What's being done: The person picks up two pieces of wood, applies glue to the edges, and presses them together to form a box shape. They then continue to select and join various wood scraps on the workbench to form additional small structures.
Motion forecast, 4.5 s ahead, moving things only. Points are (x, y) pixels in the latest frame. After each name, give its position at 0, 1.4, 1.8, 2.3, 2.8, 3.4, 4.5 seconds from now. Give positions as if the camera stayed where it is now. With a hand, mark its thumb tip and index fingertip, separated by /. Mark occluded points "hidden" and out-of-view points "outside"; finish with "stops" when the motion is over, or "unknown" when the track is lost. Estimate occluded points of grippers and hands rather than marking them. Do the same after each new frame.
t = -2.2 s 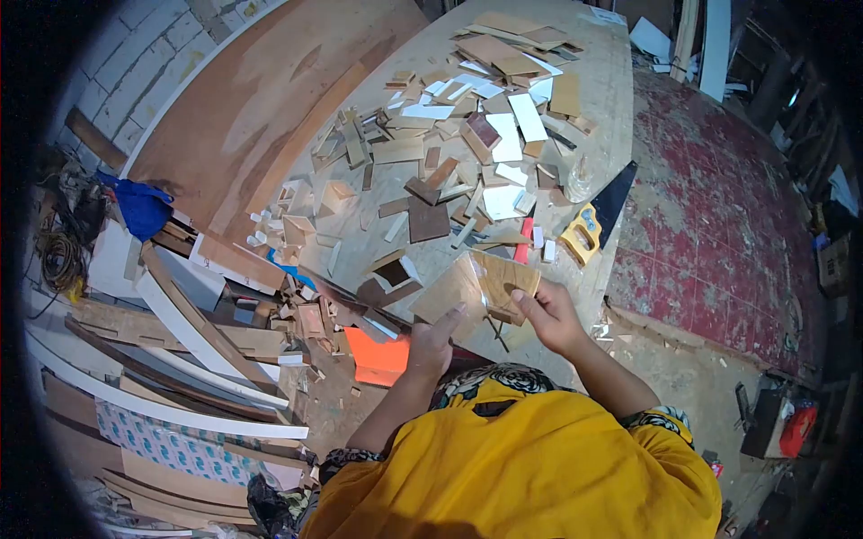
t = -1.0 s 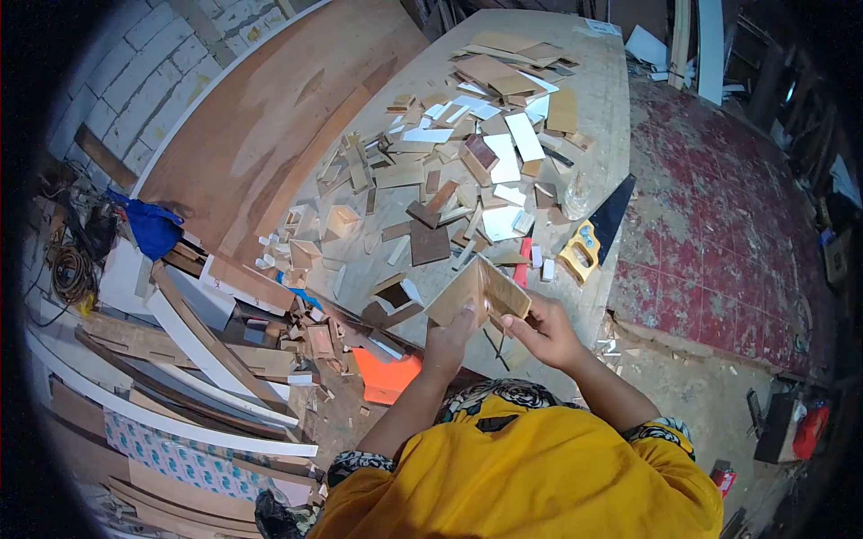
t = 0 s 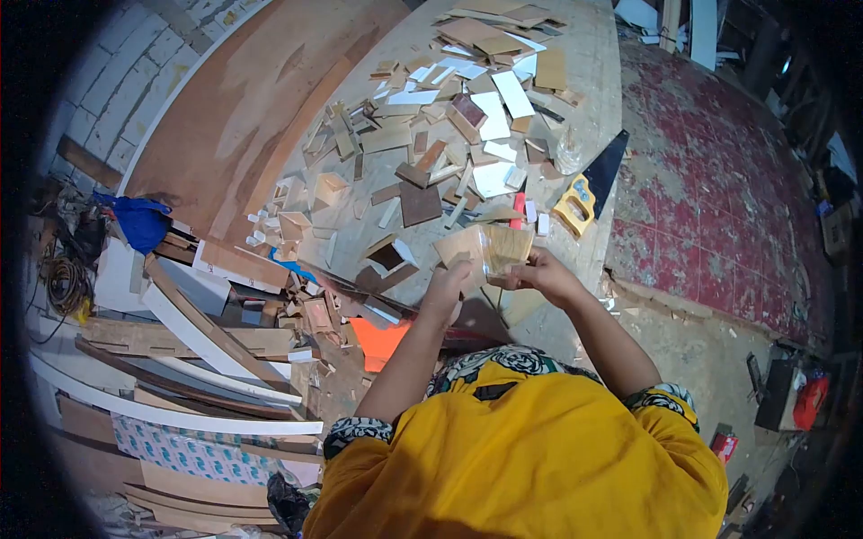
V-shaped joined plywood panels: (484, 252) (458, 299) (457, 299) (465, 296) stops
left hand: (470, 263)/(475, 252) (452, 307)/(453, 312) (454, 306)/(453, 313) (459, 306)/(454, 312) (456, 308)/(453, 316) stops
right hand: (507, 272)/(498, 263) (482, 311)/(488, 280) (482, 312)/(481, 276) (484, 305)/(486, 284) (523, 291)/(520, 282) (517, 259)/(521, 256) (524, 217)/(533, 211)

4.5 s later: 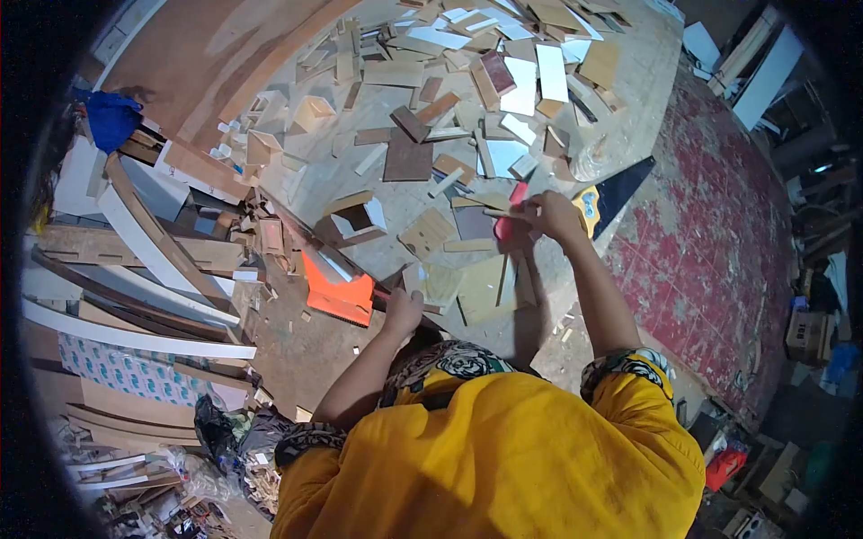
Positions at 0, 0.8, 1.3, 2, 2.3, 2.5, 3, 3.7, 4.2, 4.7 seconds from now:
flat tan wood strip: (507, 214) (477, 202) stops
thin dark stick: hidden hidden (475, 234) (484, 235) (484, 235) (489, 231) (513, 193) stops
small pencil-like stick: hidden hidden hidden hidden hidden hidden hidden (479, 140) (479, 128) (428, 276)
left hand: (417, 291)/(409, 298) (417, 289)/(408, 299) (416, 289)/(409, 298) (416, 288)/(407, 297) (416, 289)/(406, 298) (417, 289)/(407, 298) (416, 290)/(408, 299) (419, 291)/(413, 290) (419, 300)/(414, 274) (418, 297)/(413, 280)
right hand: (522, 214)/(532, 209) (484, 219)/(484, 210) (491, 239)/(491, 235) (489, 247)/(494, 238) (491, 234)/(507, 236) (497, 238)/(507, 237) (486, 241)/(483, 224) (484, 157)/(480, 149) (477, 144)/(474, 141) (433, 283)/(433, 273)

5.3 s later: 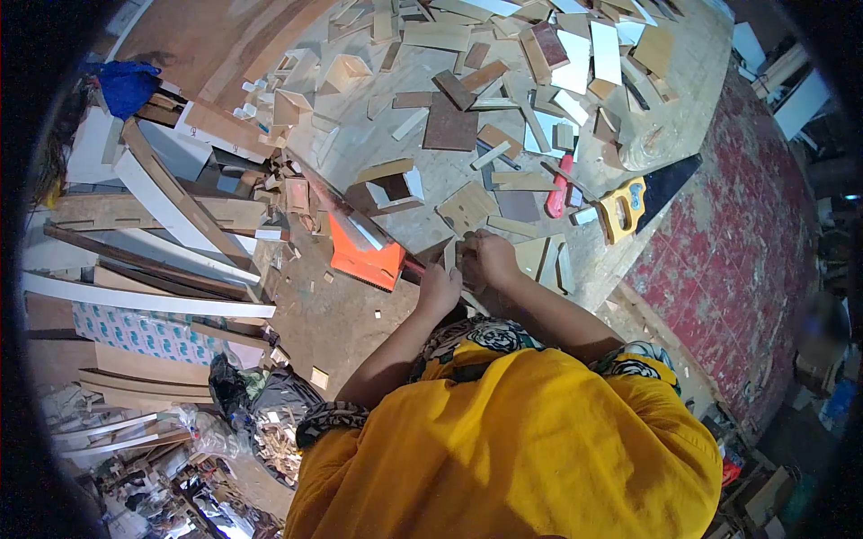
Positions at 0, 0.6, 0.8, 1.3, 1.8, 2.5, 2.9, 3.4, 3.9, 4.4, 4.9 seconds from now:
left hand: (454, 271)/(449, 256) (455, 272)/(450, 257) (453, 271)/(450, 255) (451, 272)/(445, 265) (456, 268)/(443, 274) (457, 269)/(442, 274) (453, 269)/(449, 266) (455, 271)/(452, 260) (463, 274)/(450, 275) (467, 282)/(455, 266) (456, 276)/(449, 270)

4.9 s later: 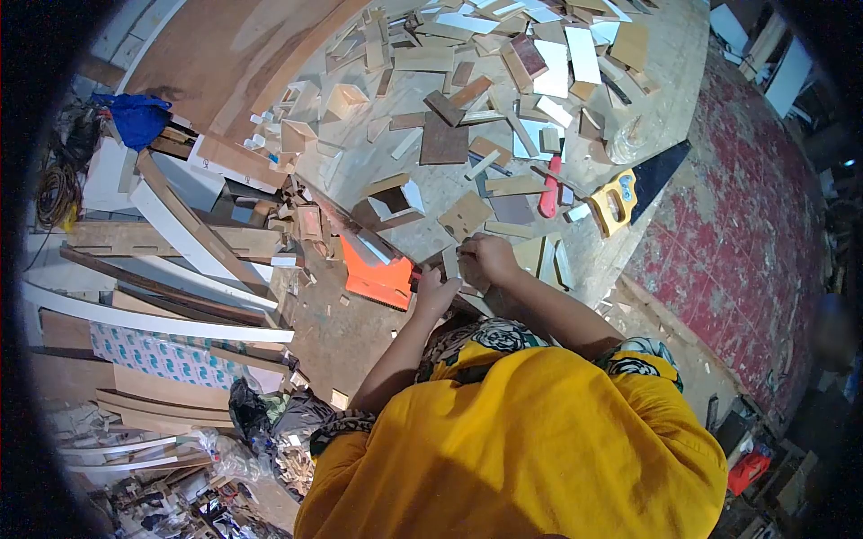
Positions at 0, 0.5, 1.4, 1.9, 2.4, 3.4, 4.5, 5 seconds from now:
left hand: (458, 281)/(452, 276) (449, 283)/(444, 281) (455, 279)/(450, 281) (455, 276)/(449, 278) (460, 276)/(452, 280) (439, 264)/(444, 268) (458, 285)/(449, 292) (460, 286)/(448, 294)
right hand: (466, 259)/(463, 251) (466, 260)/(463, 251) (466, 276)/(466, 270) (462, 283)/(464, 276) (462, 267)/(466, 260) (498, 257)/(491, 245) (470, 279)/(470, 270) (464, 274)/(465, 266)

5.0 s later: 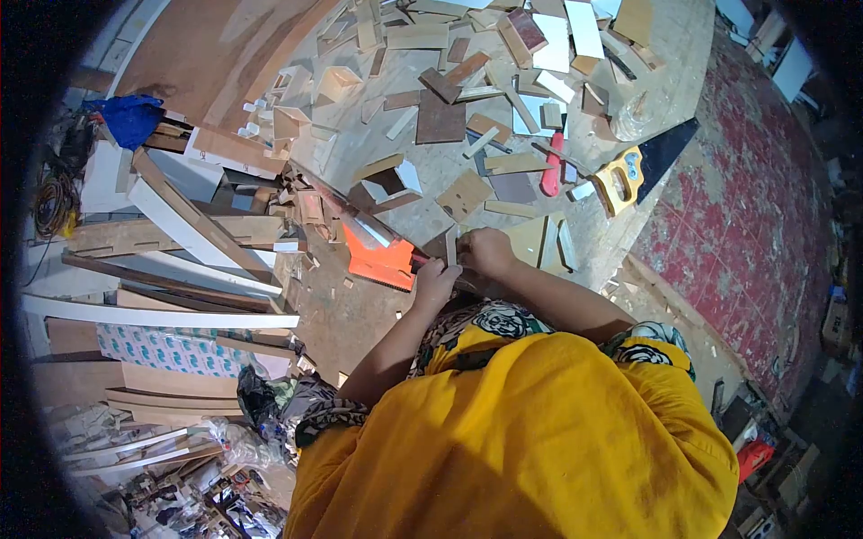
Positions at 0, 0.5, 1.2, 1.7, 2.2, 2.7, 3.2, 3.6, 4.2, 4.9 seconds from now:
V-shaped joined plywood panels: (454, 249) (454, 245) (463, 248) (466, 248) (459, 247) (465, 242) (465, 234) (473, 234) (476, 237) (501, 233)
left hand: (459, 268)/(448, 276) (459, 266)/(449, 271) (450, 262)/(447, 266) (431, 257)/(436, 253) (428, 258)/(436, 253) (445, 266)/(445, 263) (453, 260)/(451, 246) (454, 261)/(450, 240) (456, 265)/(439, 232) (431, 266)/(436, 238)
right hand: (463, 256)/(465, 248) (464, 266)/(466, 254) (492, 232)/(493, 225) (491, 234)/(496, 226) (492, 236)/(492, 228) (497, 231)/(497, 228) (506, 226)/(502, 226) (506, 224)/(502, 225) (509, 226)/(504, 227) (530, 220)/(528, 220)

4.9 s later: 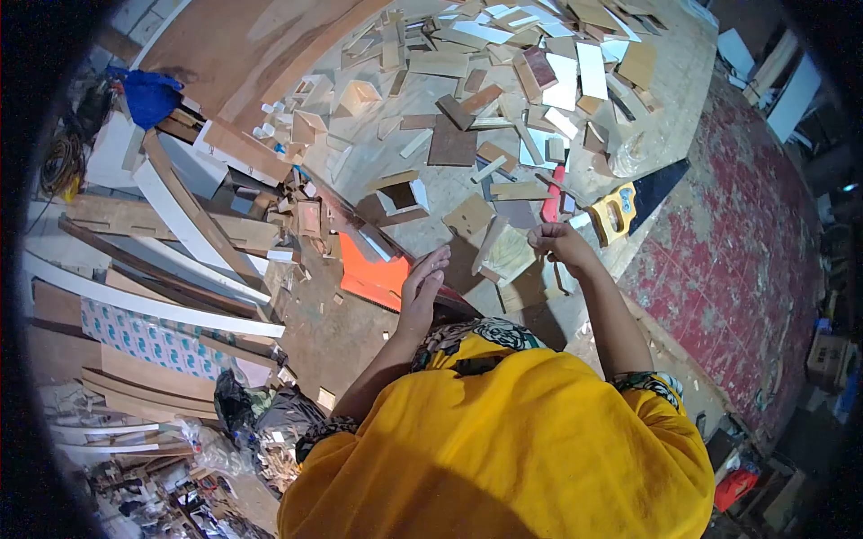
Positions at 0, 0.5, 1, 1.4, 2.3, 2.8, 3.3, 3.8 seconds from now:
V-shaped joined plywood panels: (504, 252) (517, 258) (508, 264) (508, 266) (460, 252) (454, 255) (455, 255) (474, 233)
left hand: (440, 274)/(446, 250) (468, 284)/(469, 257) (501, 301)/(502, 258) (500, 297)/(504, 259) (449, 260)/(452, 253) (452, 266)/(451, 256) (453, 266)/(451, 258) (463, 249)/(459, 243)
right hand: (532, 242)/(530, 242) (542, 245)/(540, 247) (531, 254)/(529, 256) (530, 258)/(530, 261) (501, 276)/(505, 271) (501, 273)/(503, 271) (565, 235)/(566, 218) (641, 133)/(652, 130)

